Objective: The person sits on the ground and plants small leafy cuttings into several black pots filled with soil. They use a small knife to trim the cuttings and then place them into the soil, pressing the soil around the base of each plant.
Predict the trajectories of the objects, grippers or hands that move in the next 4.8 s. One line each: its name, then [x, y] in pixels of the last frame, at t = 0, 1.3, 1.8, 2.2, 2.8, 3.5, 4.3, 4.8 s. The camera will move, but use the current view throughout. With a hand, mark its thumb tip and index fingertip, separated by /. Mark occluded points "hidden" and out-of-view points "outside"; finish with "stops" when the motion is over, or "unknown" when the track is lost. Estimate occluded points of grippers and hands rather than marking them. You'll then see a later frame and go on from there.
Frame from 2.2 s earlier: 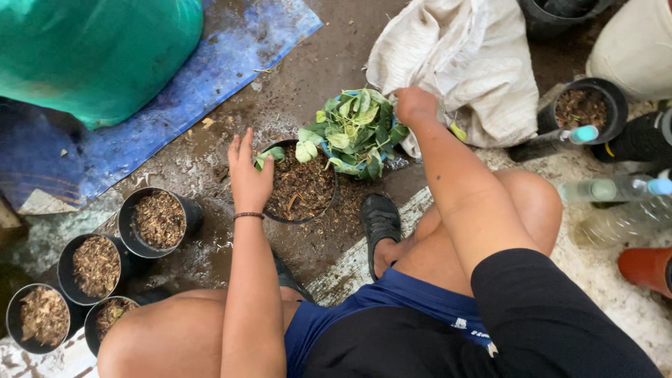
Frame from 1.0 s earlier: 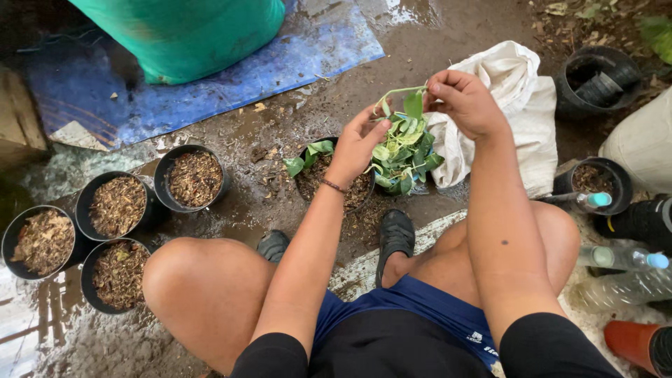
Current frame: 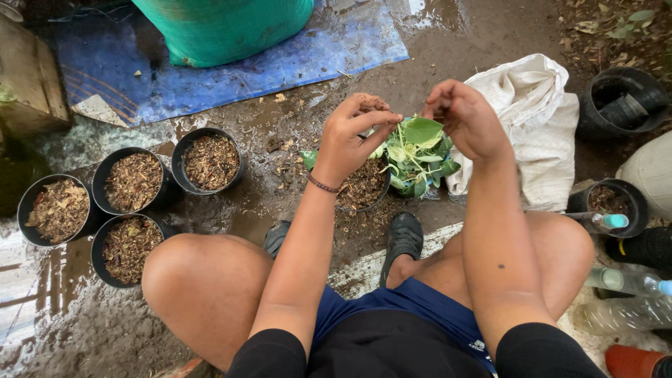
small black pot of soil: [208, 162] [208, 162] [208, 162] [208, 162] [210, 162] [275, 204] [285, 217] [290, 217]
small green-leaved cutting: [418, 126] [417, 113] [398, 103] [374, 94] [384, 95] [335, 144] hidden hidden
left hand: [393, 128]/[397, 118] [395, 129]/[393, 120] [362, 122]/[354, 103] [232, 178]/[230, 200] [220, 178]/[211, 185] [272, 227]/[264, 230] [233, 208]/[238, 208] [238, 206]/[248, 209]
right hand: [448, 105]/[435, 98] [413, 129]/[409, 123] [383, 112]/[383, 112] [364, 104]/[364, 100] [372, 100]/[370, 94] [344, 143]/[320, 133] [281, 198]/[278, 195] [272, 198]/[275, 199]

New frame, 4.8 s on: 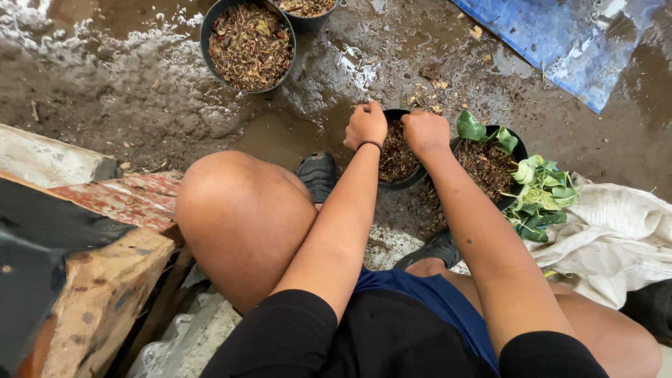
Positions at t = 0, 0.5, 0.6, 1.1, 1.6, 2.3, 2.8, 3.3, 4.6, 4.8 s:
left hand: [372, 99]/[371, 108] [373, 100]/[371, 108] [373, 100]/[370, 107] [374, 102]/[372, 109] [376, 102]/[372, 109] [377, 104]/[374, 111] [378, 105]/[374, 112] [378, 105]/[374, 112] [398, 139]/[395, 127] [397, 137]/[396, 129]
right hand: [408, 122]/[406, 124] [403, 123]/[401, 126] [403, 124]/[400, 128] [405, 124]/[402, 127] [402, 130]/[399, 132] [403, 132]/[398, 133] [403, 135]/[401, 136] [409, 130]/[405, 130] [411, 149]/[417, 140] [407, 143]/[413, 139]

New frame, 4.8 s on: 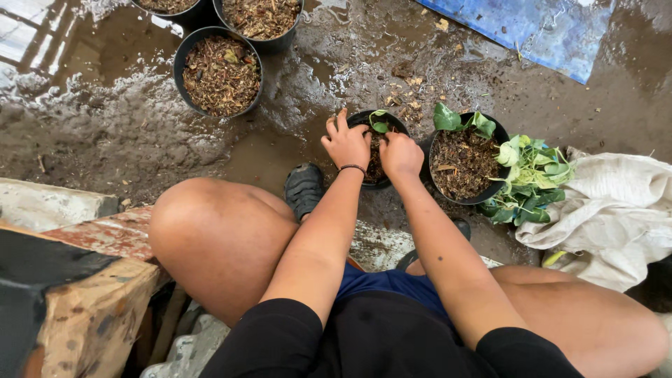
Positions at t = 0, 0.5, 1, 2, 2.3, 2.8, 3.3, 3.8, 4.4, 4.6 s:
pale variegated-leaf cutting: hidden hidden hidden hidden [533, 174] [589, 172] [561, 157] [490, 141] [450, 144] [438, 141]
left hand: [370, 133]/[367, 125] [365, 133]/[365, 127] [354, 127]/[352, 113] [351, 113]/[346, 111] [345, 115]/[334, 109] [389, 99]/[378, 81] [525, 153]/[537, 142] [482, 127]/[486, 123] [441, 121]/[440, 121] [421, 116]/[421, 112]
right hand: [380, 137]/[386, 133] [376, 139]/[378, 142] [383, 137]/[392, 137] [518, 187]/[522, 179] [512, 179]/[515, 174] [609, 162]/[601, 164] [603, 150]/[592, 149] [541, 130]/[534, 114] [449, 135]/[453, 127] [440, 129]/[440, 123]

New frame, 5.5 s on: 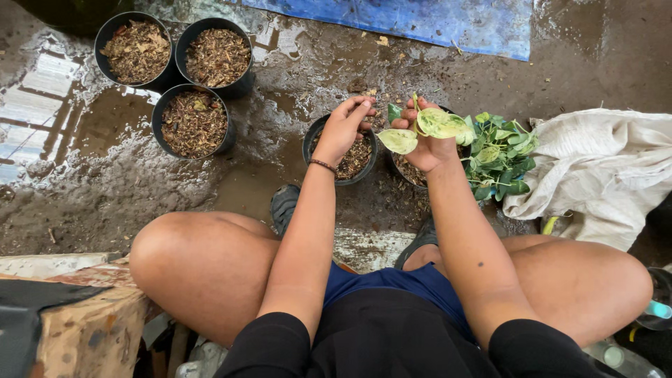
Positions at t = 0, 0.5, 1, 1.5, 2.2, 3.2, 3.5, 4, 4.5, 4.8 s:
pale variegated-leaf cutting: [422, 126] [419, 135] [395, 137] [403, 138] [369, 149] [474, 170] [456, 178] [454, 180] [458, 181] [461, 182]
left hand: [367, 103]/[374, 101] [380, 105]/[387, 103] [383, 122]/[385, 111] [357, 105]/[356, 96] [307, 122]/[307, 129] [395, 138]/[383, 129] [398, 147]/[382, 132] [433, 181]/[440, 176] [438, 173]/[442, 171] [441, 181]/[441, 172]
right hand: [423, 100]/[414, 105] [414, 110]/[407, 113] [393, 133]/[394, 116] [393, 129]/[392, 120] [353, 136]/[355, 132] [472, 163]/[474, 161] [457, 168]/[459, 167] [453, 169]/[454, 167] [457, 169]/[459, 168] [460, 171]/[461, 169]

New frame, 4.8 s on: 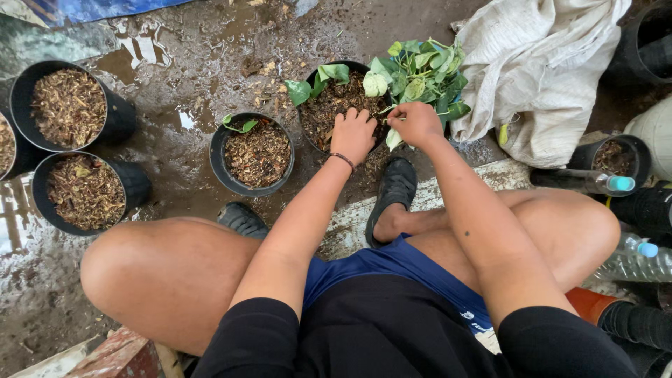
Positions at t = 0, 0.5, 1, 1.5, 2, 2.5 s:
pale variegated-leaf cutting: [393, 131] [386, 132] [381, 143] [386, 143] [391, 136] [367, 118]
left hand: [374, 137]/[370, 128] [363, 129]/[359, 127] [373, 45]/[372, 43] [357, 83]/[349, 69] [221, 82]/[218, 89] unknown
right hand: [387, 121]/[389, 117] [379, 124]/[380, 120] [371, 132]/[370, 129] [376, 135]/[374, 131] [377, 126]/[374, 123] [356, 112]/[354, 106]

